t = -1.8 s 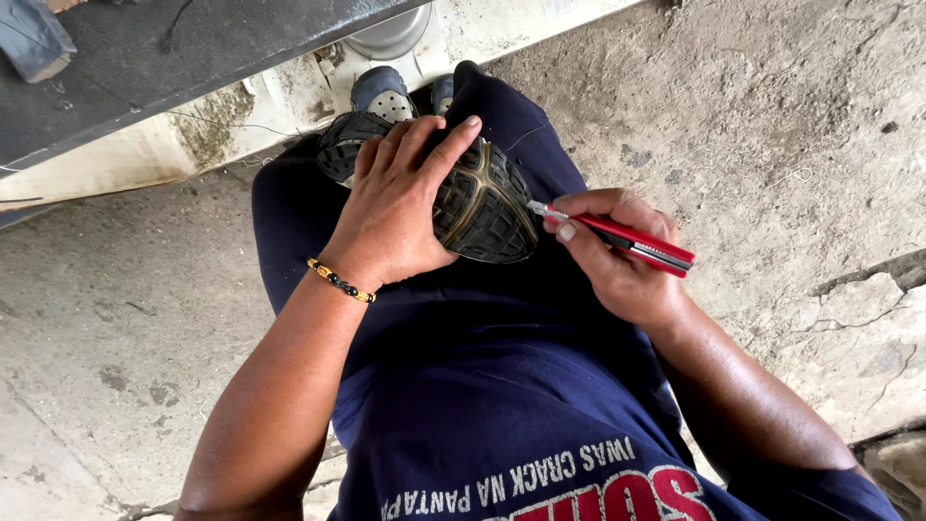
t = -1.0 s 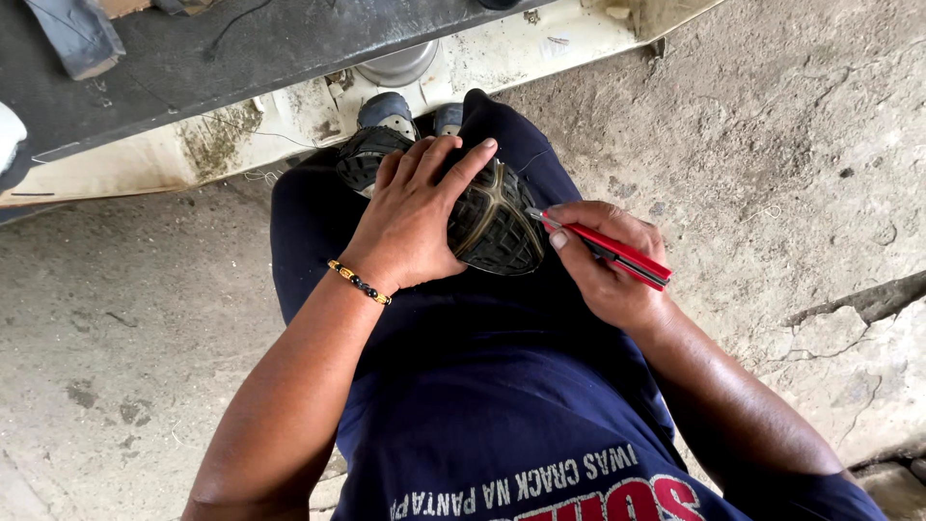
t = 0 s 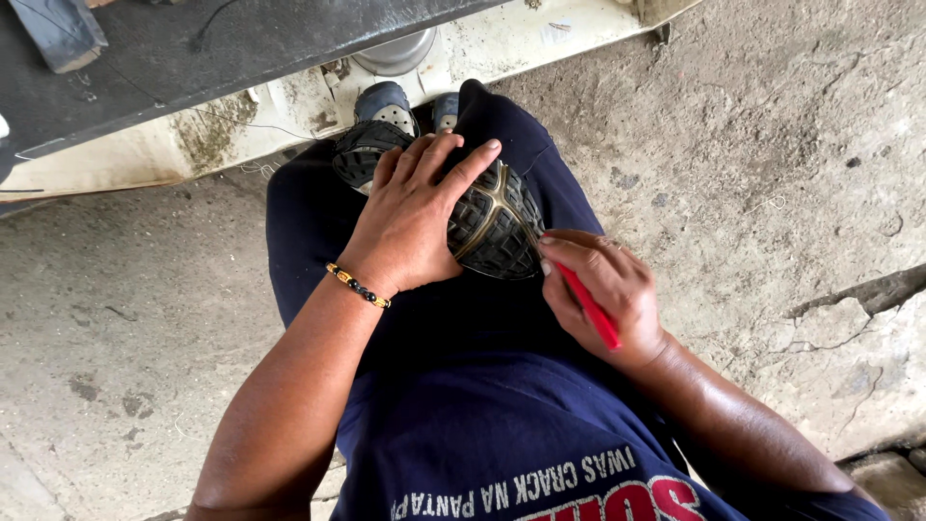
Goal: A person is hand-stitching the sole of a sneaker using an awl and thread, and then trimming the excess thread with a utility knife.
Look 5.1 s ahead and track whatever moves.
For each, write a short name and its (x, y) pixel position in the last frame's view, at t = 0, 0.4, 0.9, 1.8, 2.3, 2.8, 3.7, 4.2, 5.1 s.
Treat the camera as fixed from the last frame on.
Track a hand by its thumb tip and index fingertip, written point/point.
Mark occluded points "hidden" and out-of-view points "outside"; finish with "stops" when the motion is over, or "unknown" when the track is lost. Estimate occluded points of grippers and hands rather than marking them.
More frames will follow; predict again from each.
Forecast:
gray and white sneaker: (457, 205) (461, 204) (453, 256) (465, 251) (464, 246) (462, 246) (499, 226) (488, 239) (472, 262)
red utility knife: (582, 297) (650, 208) outside outside stops
red-handled stitching awl: hidden hidden hidden (700, 105) (661, 162) (825, 159) (699, 172) (721, 162) (612, 191)
left hand: (459, 267)/(494, 138) (464, 263)/(493, 136) (479, 324)/(483, 196) (558, 232)/(487, 158) (534, 250)/(554, 91) (529, 226)/(513, 90) (537, 246)/(524, 131) (521, 215)/(534, 153) (533, 244)/(543, 164)
right hand: (547, 261)/(538, 246) (591, 169)/(587, 156) outside (643, 123)/(622, 124) (559, 199)/(557, 172) (717, 194)/(724, 203) (579, 235)/(569, 200) (593, 232)/(573, 202) (555, 229)/(542, 230)

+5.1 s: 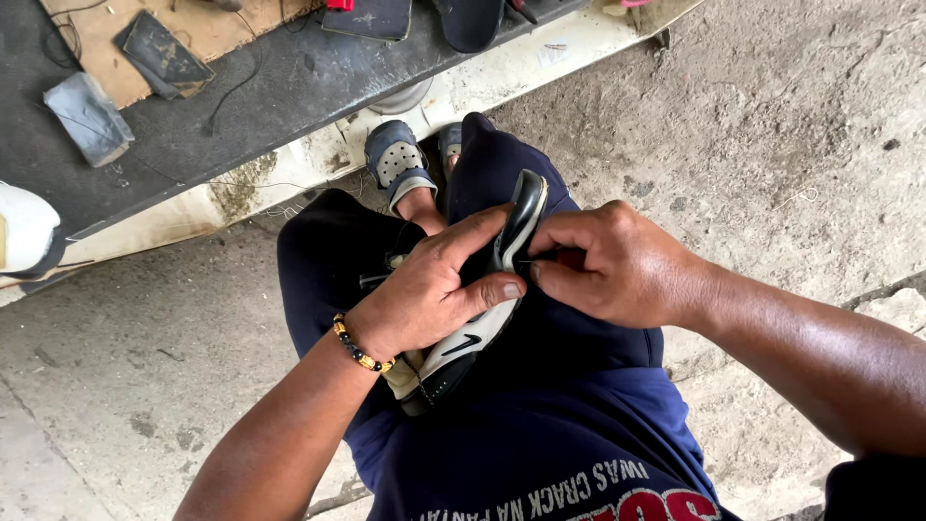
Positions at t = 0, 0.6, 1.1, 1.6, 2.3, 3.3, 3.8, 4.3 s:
gray and white sneaker: (466, 307) (475, 297) (481, 279) (494, 284) (487, 212) (494, 234) (489, 235) (481, 245)
red-handled stitching awl: (561, 260) (617, 276) (633, 262) (642, 245) (601, 227) stops
left hand: (523, 286)/(527, 208) (378, 254)/(374, 245) (415, 289)/(420, 258) (423, 316)/(431, 272) (414, 326)/(421, 258) (402, 289)/(404, 251) (176, 365)/(192, 369) (338, 326)/(338, 299)
right hand: (546, 267)/(533, 269) (597, 295)/(581, 270) (607, 278)/(593, 252) (621, 258)/(613, 243) (403, 295)/(420, 222) (426, 270)/(418, 228) (421, 276)/(405, 232) (424, 275)/(406, 241)

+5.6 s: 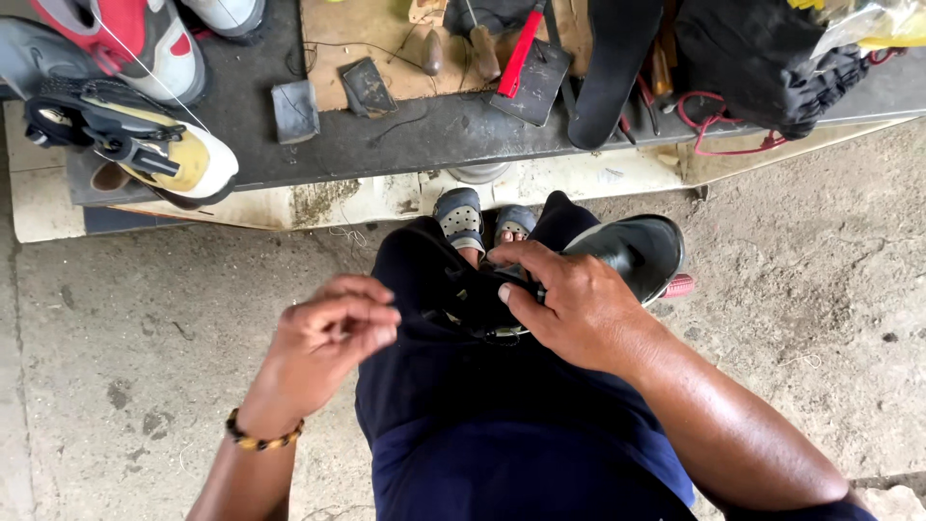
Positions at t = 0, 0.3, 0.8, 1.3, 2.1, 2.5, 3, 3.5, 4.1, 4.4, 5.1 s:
gray and white sneaker: (579, 272) (577, 272) (582, 268) (584, 277) (534, 316) (529, 321) (525, 324) (524, 334) (546, 299) stops
red-handled stitching awl: (676, 287) (676, 287) (676, 287) (676, 287) (674, 310) (668, 308) (673, 303) (653, 301) (676, 292) (645, 295) (649, 309)
left hand: (403, 334)/(407, 323) (473, 366)/(488, 363) (506, 302)/(493, 324) (517, 307)/(505, 321) (494, 319)/(486, 325) (488, 321)/(482, 326) (481, 319)/(477, 324) (464, 322)/(461, 326) (505, 325)/(503, 330) (506, 323)/(506, 329) (452, 324)/(464, 328)
right hand: (503, 291)/(488, 252) (496, 294)/(477, 257) (504, 293)/(465, 265) (479, 301)/(449, 291) (655, 316)/(654, 310) (651, 313)/(655, 315) (660, 308)/(662, 311) (650, 300)/(640, 320) (631, 304)/(663, 298) (603, 305)/(614, 299) (604, 329)/(640, 307)

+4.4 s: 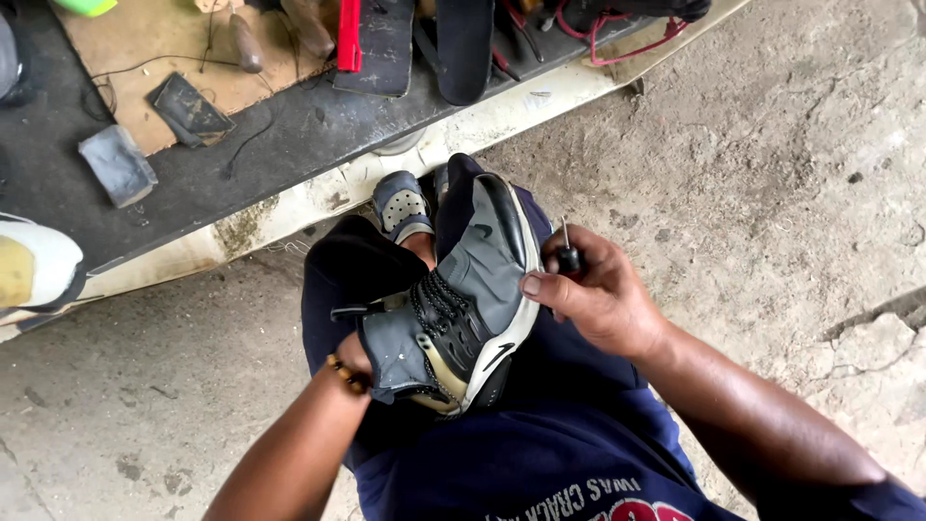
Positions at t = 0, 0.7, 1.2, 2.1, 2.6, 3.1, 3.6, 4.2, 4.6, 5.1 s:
red-handled stitching awl: (569, 260) (577, 278) (604, 276) (617, 287) (618, 280) (610, 281) (609, 277) (575, 262) (672, 294) (625, 271)
left hand: (431, 335)/(437, 337) (392, 337)/(404, 338) (326, 320)/(306, 288) (360, 327)/(368, 309) (358, 326)/(367, 318) (359, 328)/(369, 317) (361, 327)/(370, 316) (262, 368)/(268, 382) (377, 343)/(389, 322) (390, 328)/(398, 308)
right hand: (524, 288)/(539, 272) (527, 319)/(564, 278) (571, 295)/(571, 254) (588, 302)/(571, 270) (586, 293)/(577, 261) (576, 295)/(568, 261) (576, 290)/(568, 259) (552, 269)/(552, 239) (631, 322)/(621, 320) (562, 305)/(562, 236)

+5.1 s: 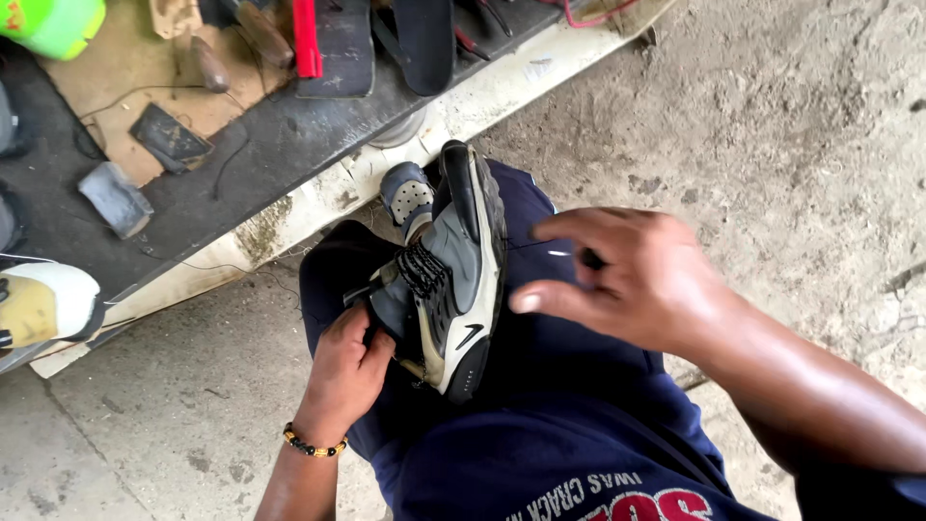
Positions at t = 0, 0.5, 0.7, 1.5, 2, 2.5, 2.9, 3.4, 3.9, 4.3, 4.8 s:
gray and white sneaker: (446, 289) (438, 284) (442, 277) (452, 292) (458, 287) (457, 289) (457, 292) (467, 293) stops
red-handled stitching awl: (590, 259) (526, 236) (571, 208) (562, 262) (569, 262) (577, 262) (548, 249) (573, 254) (595, 243) stops
left hand: (386, 328)/(392, 307) (326, 331)/(297, 372) (295, 335)/(290, 345) (491, 316)/(458, 199) (492, 310)/(467, 196) (486, 290)/(481, 211) (499, 297)/(493, 218) (500, 308)/(477, 200) (354, 327)/(371, 304) (420, 297)/(417, 242) (260, 408)/(274, 402)
right hand: (530, 299)/(531, 224) (473, 293)/(523, 257) (523, 267)/(527, 218) (547, 272)/(525, 240) (548, 274)/(543, 249) (558, 268)/(548, 252) (534, 262)/(529, 259) (550, 273)/(552, 257) (573, 269)/(563, 247) (581, 267)/(567, 250) (583, 265)/(568, 250)

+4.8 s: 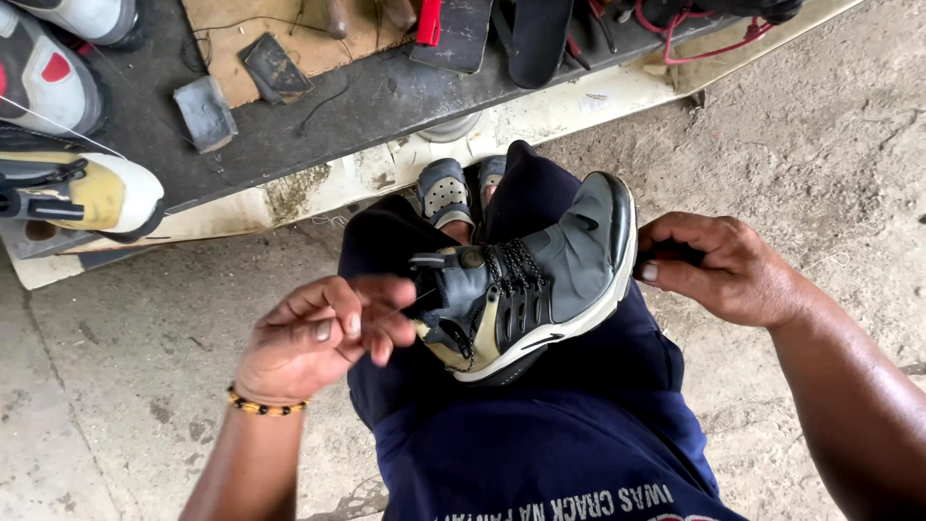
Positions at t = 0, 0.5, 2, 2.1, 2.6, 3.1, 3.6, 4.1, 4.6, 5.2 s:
gray and white sneaker: (528, 282) (536, 287) (522, 313) (519, 315) (498, 303) (484, 288) (492, 280) (488, 282) (491, 281) (498, 281)
red-handled stitching awl: (666, 255) (665, 270) (645, 265) (647, 267) (641, 252) (614, 234) (605, 249) (641, 279) (629, 262) (636, 252)
left hand: (337, 327)/(353, 324) (449, 309)/(450, 328) (447, 317)/(448, 315) (452, 317)/(453, 316) (450, 314)/(454, 313) (452, 305)/(457, 302) (453, 287)/(460, 283) (461, 280)/(465, 278) (458, 289)/(460, 289) (452, 290)/(456, 296)
right hand: (646, 274)/(631, 259) (641, 285)/(646, 292) (635, 274)/(657, 285) (640, 276)/(660, 288) (605, 263)/(650, 268) (591, 252)/(600, 252) (552, 264)/(584, 248) (616, 277)/(606, 289) (609, 270)/(598, 249) (638, 234)/(618, 228)

